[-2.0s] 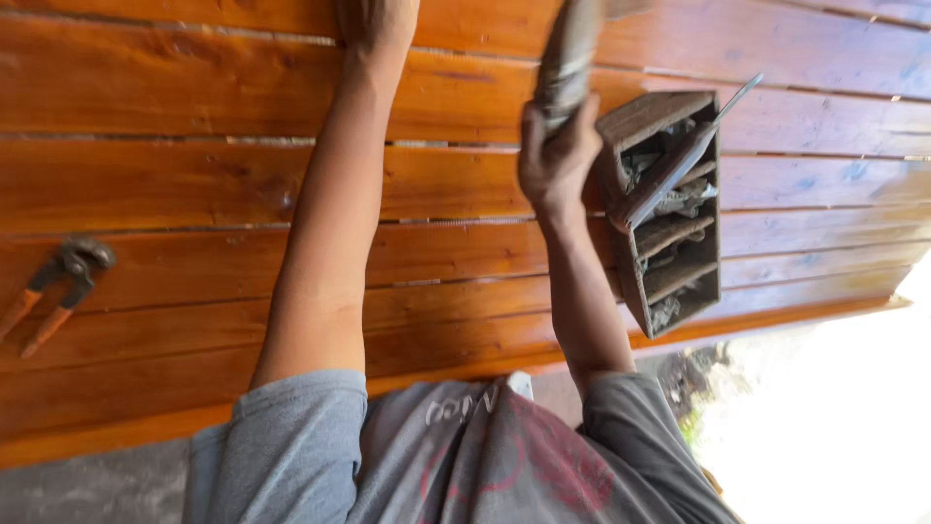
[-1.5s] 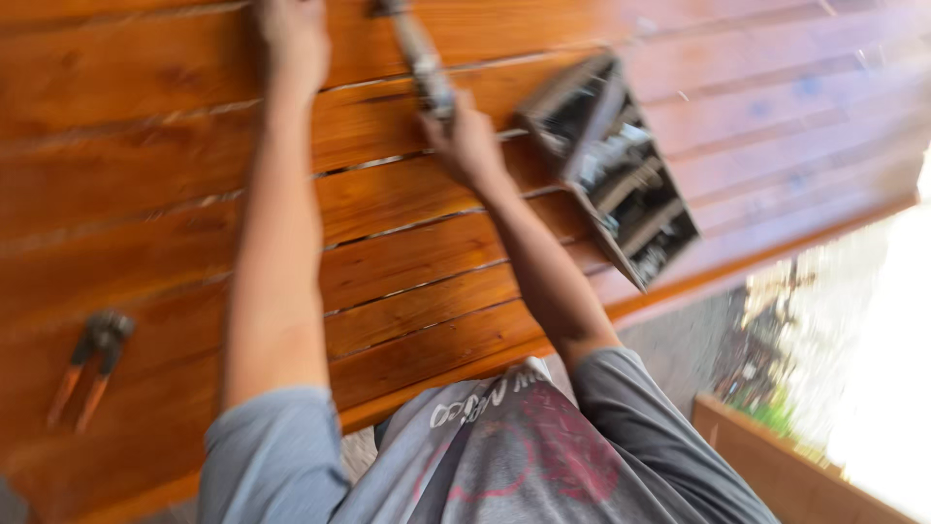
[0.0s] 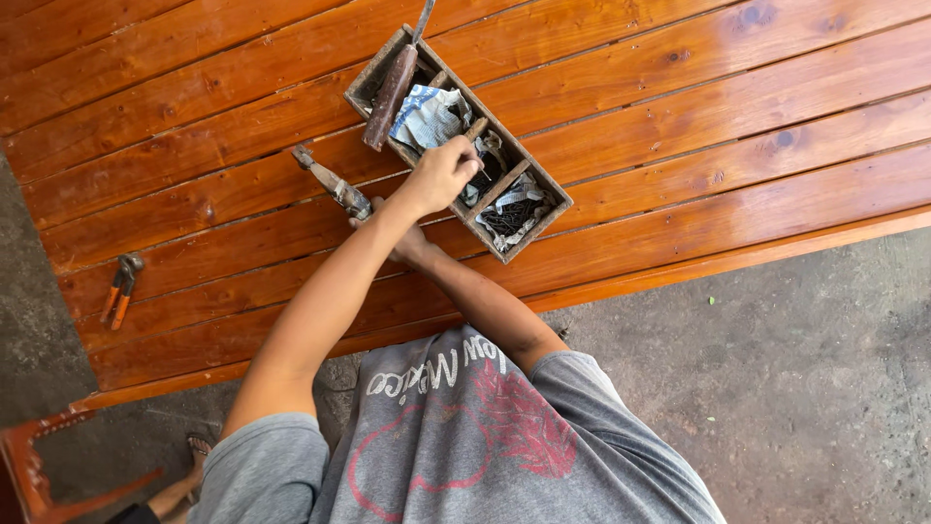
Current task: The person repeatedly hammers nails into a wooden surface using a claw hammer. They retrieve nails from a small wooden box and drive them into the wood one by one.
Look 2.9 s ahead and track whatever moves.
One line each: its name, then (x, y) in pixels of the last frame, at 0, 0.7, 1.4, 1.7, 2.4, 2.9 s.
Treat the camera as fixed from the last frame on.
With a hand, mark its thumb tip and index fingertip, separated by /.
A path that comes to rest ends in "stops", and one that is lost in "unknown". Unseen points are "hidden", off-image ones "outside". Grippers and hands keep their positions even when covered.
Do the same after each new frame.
claw hammer with wrapped handle: (337, 188) (328, 188) (325, 192) (336, 191) (304, 200) (296, 188)
small dark nails: (482, 169) (470, 180) (480, 191) (463, 189) (205, 172) (180, 158)
left hand: (472, 164)/(470, 162) (468, 177)/(464, 164) (479, 179)/(487, 192) (456, 178)/(461, 185) (203, 178)/(197, 168) (180, 167)/(177, 148)
right hand: (355, 226)/(376, 219) (341, 223)/(366, 216) (340, 224)/(362, 215) (350, 223)/(371, 215) (309, 228)/(336, 229) (294, 219)/(317, 225)

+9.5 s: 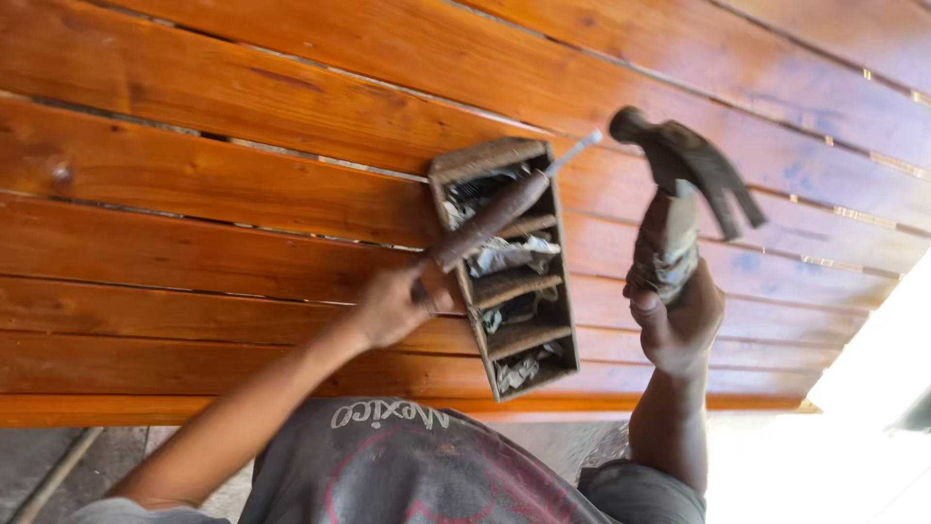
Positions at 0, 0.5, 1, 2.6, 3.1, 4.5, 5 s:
claw hammer with wrapped handle: (671, 226) (588, 299) (365, 68) (361, 35) (416, 45) (423, 51) (436, 42)
wooden compartment box: (503, 269) (588, 237) stops
wooden-handled chisel: (508, 208) (648, 165) stops
left hand: (447, 279)/(437, 263) (482, 225)/(478, 204) outside outside outside outside outside
right hand: (631, 290)/(647, 263) (521, 344)/(539, 311) (350, 136)/(374, 133) (356, 91)/(385, 91) (366, 103)/(396, 110) (393, 101)/(397, 107) (390, 88)/(402, 81)

